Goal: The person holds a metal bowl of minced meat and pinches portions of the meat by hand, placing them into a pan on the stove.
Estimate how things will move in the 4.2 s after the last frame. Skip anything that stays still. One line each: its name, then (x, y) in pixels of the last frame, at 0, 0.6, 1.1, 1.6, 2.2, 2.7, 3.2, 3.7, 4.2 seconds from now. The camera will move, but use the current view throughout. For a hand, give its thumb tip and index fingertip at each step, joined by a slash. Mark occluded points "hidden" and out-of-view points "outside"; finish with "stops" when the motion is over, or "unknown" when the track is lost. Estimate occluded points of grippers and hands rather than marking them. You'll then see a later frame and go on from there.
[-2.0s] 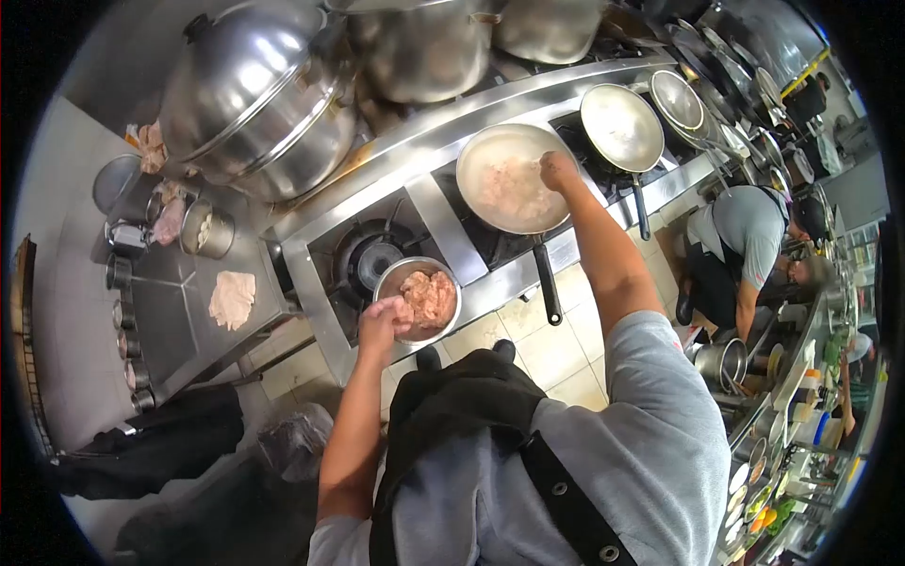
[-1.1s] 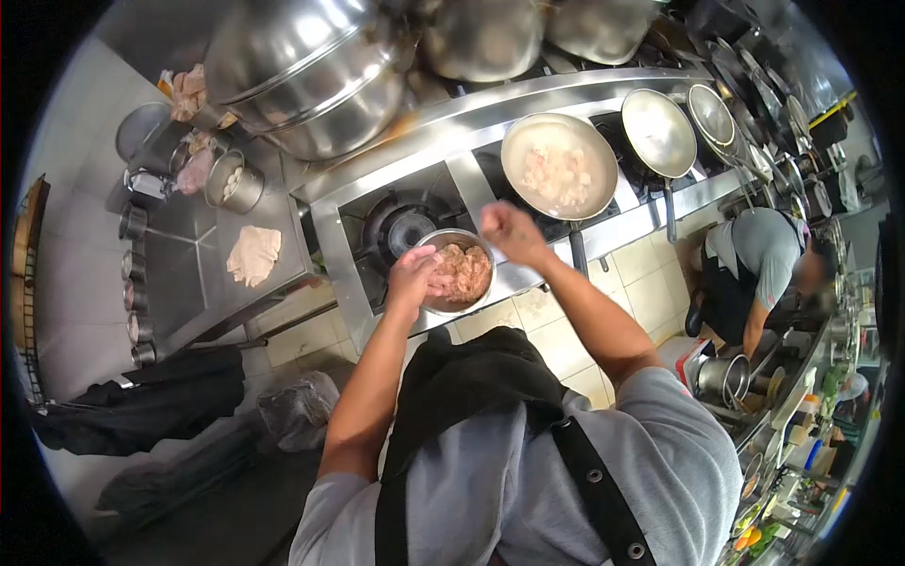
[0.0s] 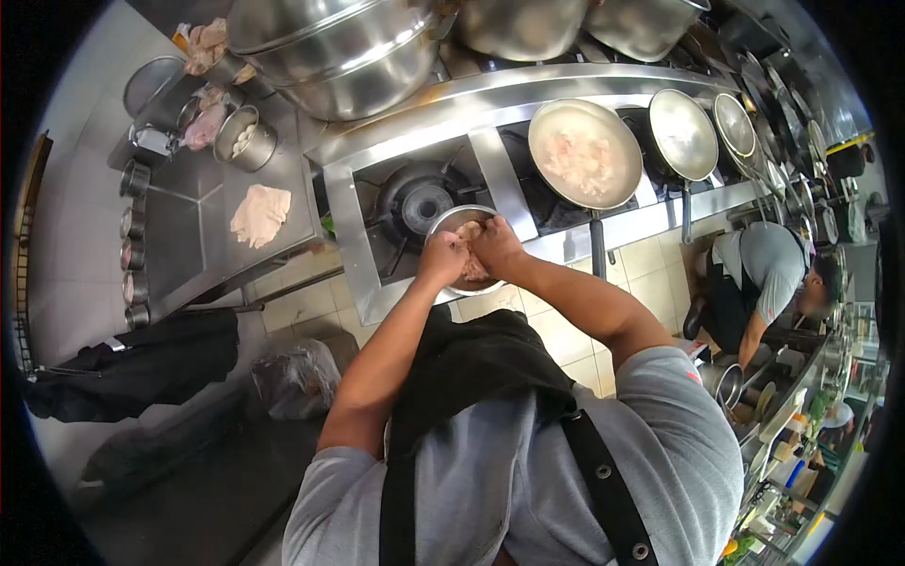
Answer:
small piece of raw meat: hidden hidden hidden (473, 239) (520, 207) (578, 166) hidden hidden hidden
left hand: (464, 246)/(458, 241) (460, 239)/(468, 234) (462, 236)/(469, 227) (456, 237)/(460, 230) (452, 231)/(455, 236) (448, 240)/(450, 243) (463, 244)/(457, 231) (483, 256)/(479, 236) (462, 242)/(461, 231)
right hand: (488, 254)/(484, 233) (472, 241)/(478, 232) (471, 244)/(460, 223) (474, 246)/(470, 223) (516, 199)/(513, 194) (570, 173)/(572, 167) (476, 244)/(481, 236) (476, 231)/(479, 232) (479, 259)/(481, 238)

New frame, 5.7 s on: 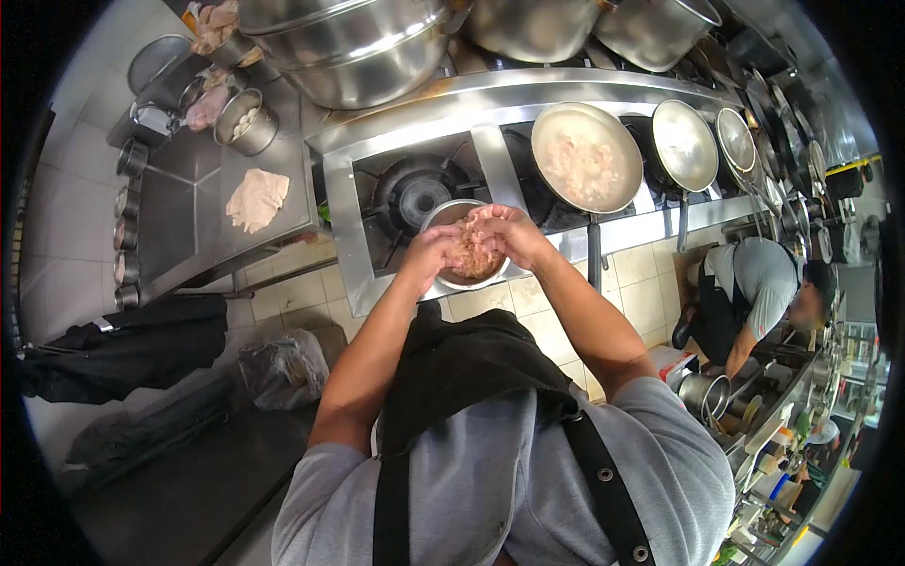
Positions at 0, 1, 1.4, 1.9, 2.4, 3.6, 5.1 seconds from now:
small piece of raw meat: (478, 216) (551, 121) hidden hidden hidden hidden hidden
left hand: (453, 238)/(458, 227) (452, 253)/(454, 249) (447, 238)/(451, 237) (453, 232)/(451, 227) (465, 250)/(467, 239) (454, 226)/(453, 220) (439, 224)/(440, 211)
right hand: (481, 223)/(473, 214) (546, 122)/(550, 123) (561, 99)/(557, 98) (475, 246)/(480, 226) (460, 231)/(471, 214) (469, 235)/(468, 222) (489, 230)/(488, 228)

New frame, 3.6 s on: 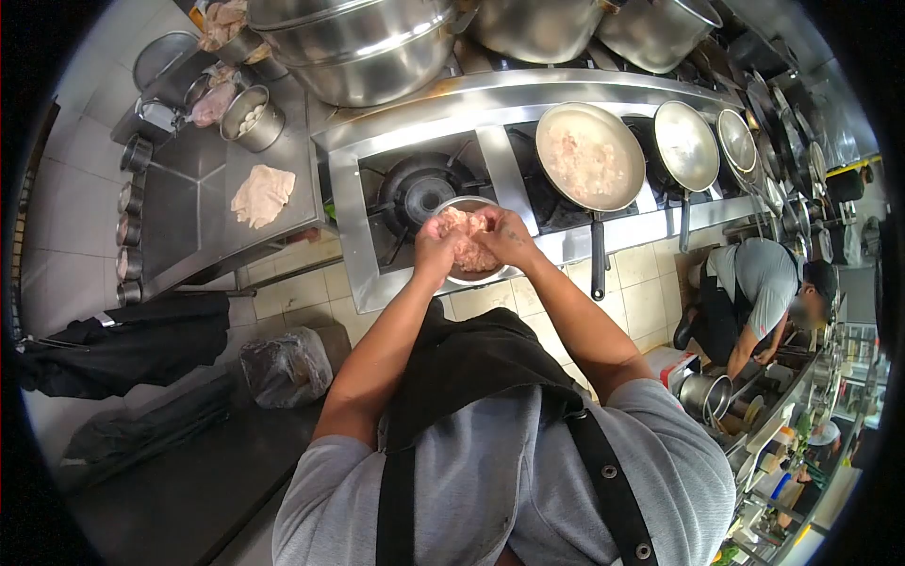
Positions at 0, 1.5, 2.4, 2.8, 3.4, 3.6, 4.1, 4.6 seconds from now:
small piece of raw meat: hidden (497, 220) (538, 174) (568, 161) hidden hidden hidden hidden
small piece of raw meat: hidden hidden hidden hidden hidden hidden (493, 219) (583, 127)
left hand: (460, 222)/(459, 216) (445, 220)/(446, 207) (460, 233)/(459, 227) (461, 231)/(461, 225) (468, 224)/(470, 209) (468, 226)/(467, 211) (463, 238)/(465, 228) (458, 244)/(456, 226)
right hand: (475, 231)/(474, 218) (495, 226)/(494, 224) (547, 169)/(536, 173) (571, 165)/(565, 163) (478, 237)/(470, 207) (482, 234)/(475, 212) (503, 205)/(498, 203) (577, 122)/(577, 126)

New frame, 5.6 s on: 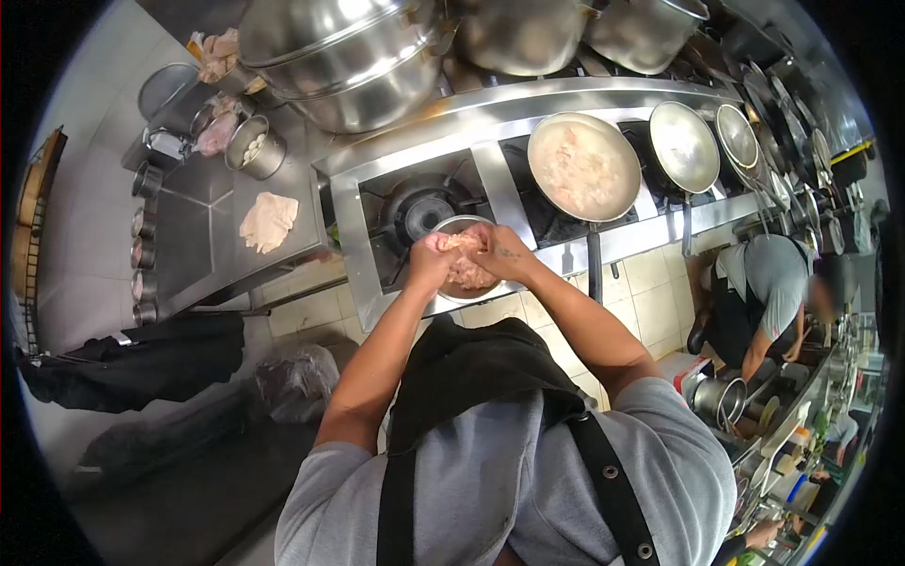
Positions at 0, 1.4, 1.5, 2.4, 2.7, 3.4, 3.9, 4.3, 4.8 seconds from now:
small piece of raw meat: hidden (466, 232) (465, 237) (474, 235) (499, 230) (491, 246) (593, 141) hidden hidden
right hand: (468, 249)/(470, 232) (466, 240)/(465, 242) (463, 245)/(462, 247) (466, 244)/(467, 240) (489, 229)/(483, 236) (491, 237)/(491, 232) (591, 123)/(586, 142) (594, 129)/(592, 130) (568, 131)/(574, 119)

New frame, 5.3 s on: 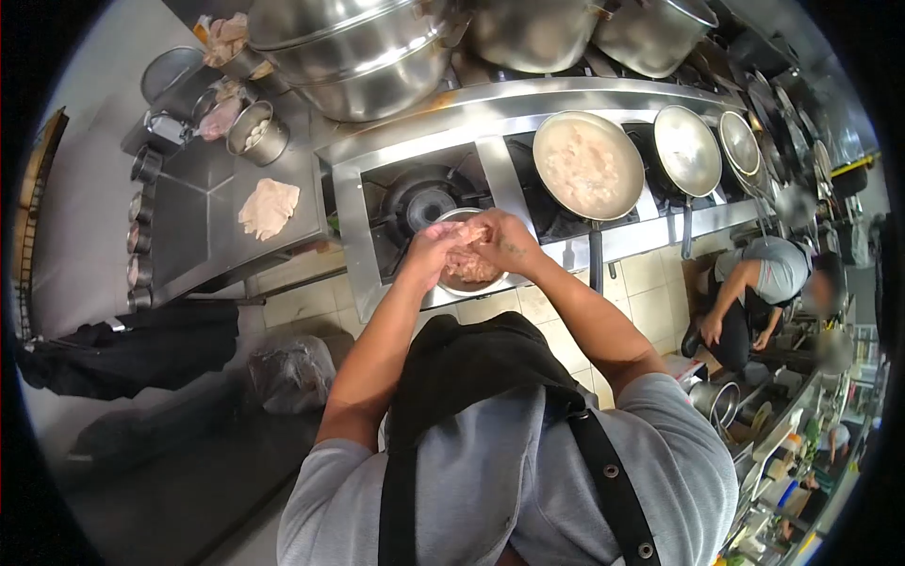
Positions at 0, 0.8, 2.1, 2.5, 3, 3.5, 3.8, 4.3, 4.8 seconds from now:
small piece of raw meat: hidden (480, 221) (501, 239) (561, 148) hidden hidden hidden hidden hidden
left hand: (465, 228)/(466, 224) (449, 228)/(454, 223) (463, 243)/(458, 235) (454, 242)/(458, 235) (441, 236)/(451, 230) (455, 231)/(464, 224) (466, 242)/(467, 237) (475, 224)/(467, 221) (471, 248)/(465, 243)
right hand: (478, 243)/(471, 217) (472, 218)/(468, 220) (505, 223)/(501, 224) (559, 140)/(560, 146) (553, 139)/(556, 133) (471, 237)/(470, 216) (465, 253)/(463, 239) (484, 248)/(478, 246) (595, 126)/(594, 127)

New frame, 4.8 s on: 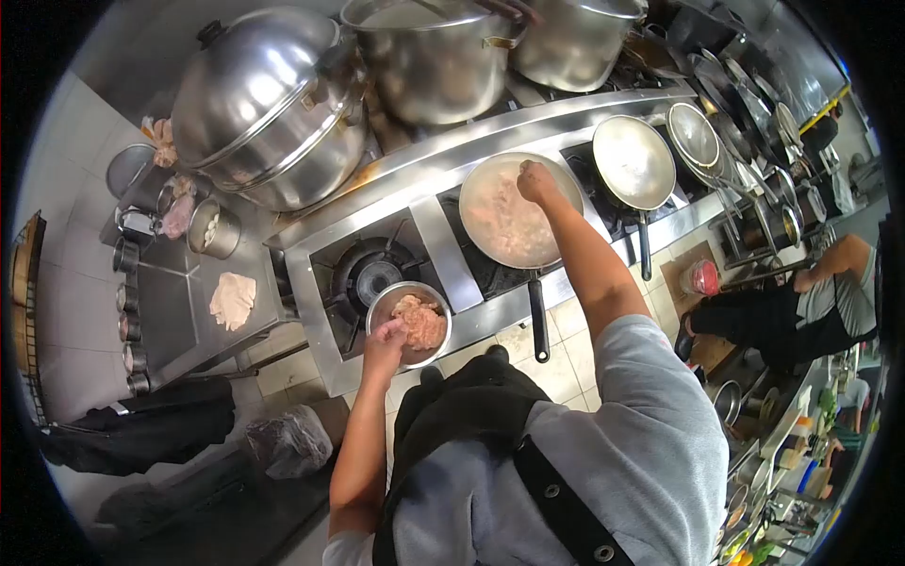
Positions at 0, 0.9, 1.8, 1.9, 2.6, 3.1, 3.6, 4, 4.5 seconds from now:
clump of raw pink meat: (416, 323) (404, 326) (402, 321) (405, 320) (407, 330) (398, 335) stops
left hand: (403, 326)/(401, 319) (390, 306)/(393, 304) (409, 329)/(397, 312) (412, 327)/(398, 309) (418, 331)/(413, 313) (396, 317)/(400, 307) (378, 316)/(387, 313) (395, 333)/(402, 333) (394, 332)/(399, 334)
right hand: (520, 168)/(522, 167) (411, 326)/(407, 303) (418, 330)/(415, 316) (406, 322)/(406, 310) (409, 319)/(410, 316) (397, 319)/(398, 309) (409, 333)/(402, 322) (403, 327)/(395, 306) (415, 324)/(409, 310)

